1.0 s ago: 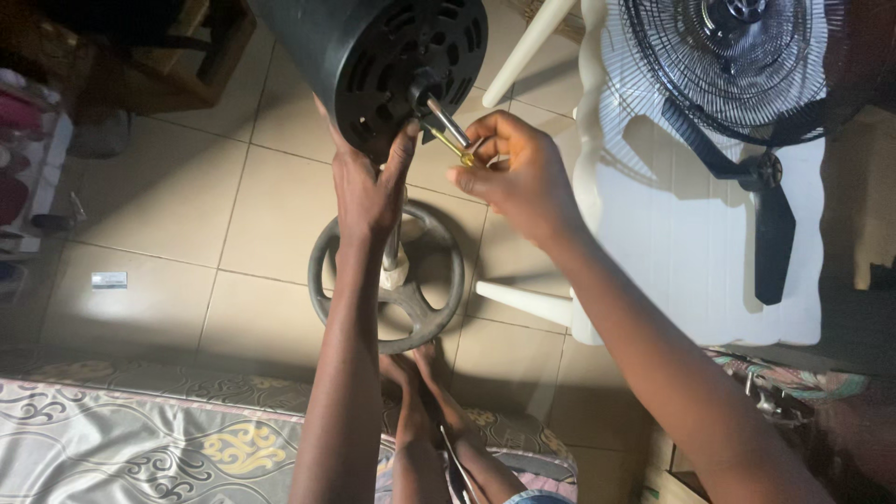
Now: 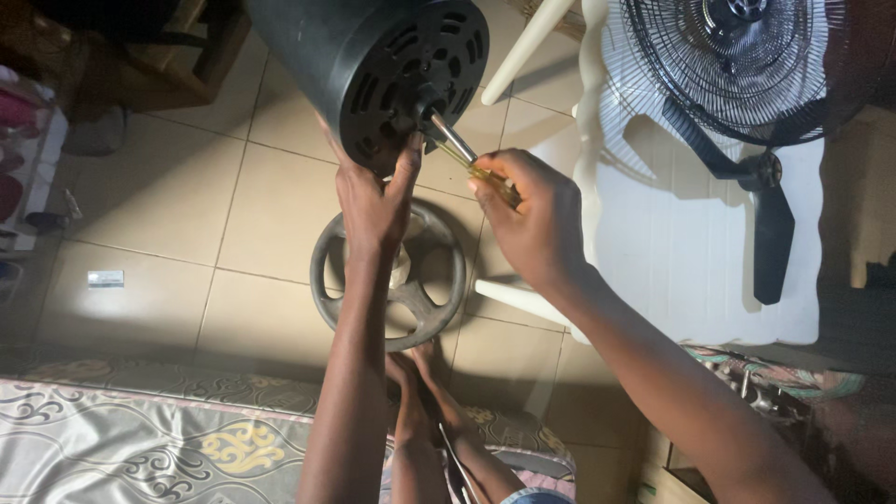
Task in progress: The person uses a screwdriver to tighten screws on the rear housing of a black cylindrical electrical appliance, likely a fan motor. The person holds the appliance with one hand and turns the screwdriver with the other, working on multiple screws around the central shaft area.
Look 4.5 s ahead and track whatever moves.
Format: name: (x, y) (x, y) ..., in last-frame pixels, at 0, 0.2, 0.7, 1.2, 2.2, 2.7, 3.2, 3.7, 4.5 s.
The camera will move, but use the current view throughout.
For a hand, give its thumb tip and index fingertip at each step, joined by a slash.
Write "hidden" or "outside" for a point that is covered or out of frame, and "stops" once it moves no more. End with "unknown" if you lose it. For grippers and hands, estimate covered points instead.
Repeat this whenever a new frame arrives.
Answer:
yellow-handled screwdriver: (473, 169) (473, 172) (471, 175) (471, 186) (464, 192) (465, 192) (462, 188) stops
black cylindrical fan motor on stand: (381, 63) (381, 64) (382, 65) (380, 70) (366, 77) (370, 77) (358, 78) stops
left hand: (418, 139)/(318, 95) (420, 141)/(329, 98) (419, 147)/(326, 100) (420, 153)/(351, 112) (413, 161)/(395, 147) (415, 172)/(391, 151) (406, 172)/(392, 158) stops
right hand: (469, 181)/(476, 165) (476, 175)/(472, 176) (469, 184)/(477, 171) (477, 181)/(476, 182) (467, 185)/(468, 193) (469, 186)/(474, 194) (450, 192)/(465, 191) (456, 182)/(469, 175) (448, 189)/(463, 188)

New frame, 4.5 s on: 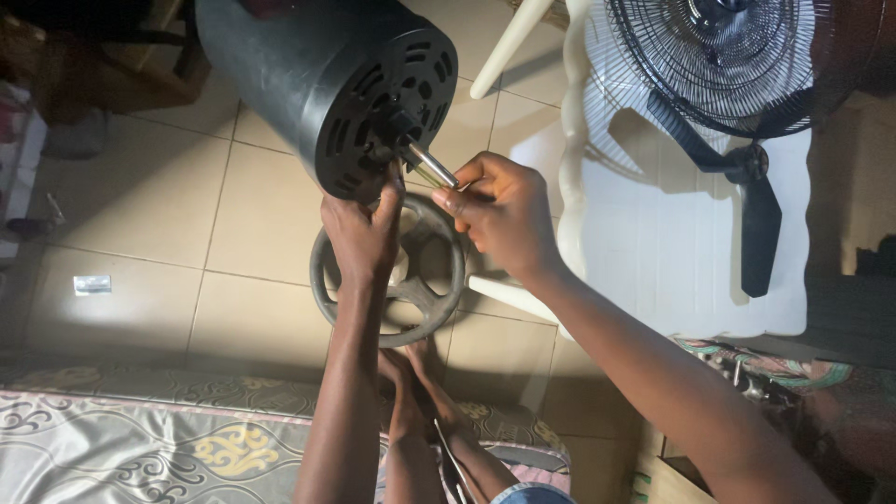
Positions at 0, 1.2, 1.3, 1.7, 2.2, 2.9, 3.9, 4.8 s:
yellow-handled screwdriver: (449, 189) (457, 150) (457, 150) (455, 149) (465, 155) (451, 147) (426, 213) (423, 208)
black cylindrical fan motor on stand: (336, 81) (315, 82) (319, 82) (308, 88) (328, 87) (313, 82) (356, 87) (360, 88)
left hand: (394, 173)/(380, 159) (375, 175)/(365, 168) (376, 176)/(366, 170) (378, 183)/(373, 176) (385, 180)/(383, 173) (371, 176)/(367, 174) (397, 185)/(377, 173) (402, 187)/(381, 174)
right hand: (437, 192)/(453, 190) (453, 161)/(457, 141) (452, 162)/(457, 138) (456, 154)/(446, 164) (458, 159)/(478, 164) (454, 159)/(462, 154) (419, 224)/(428, 200) (419, 221)/(423, 206)

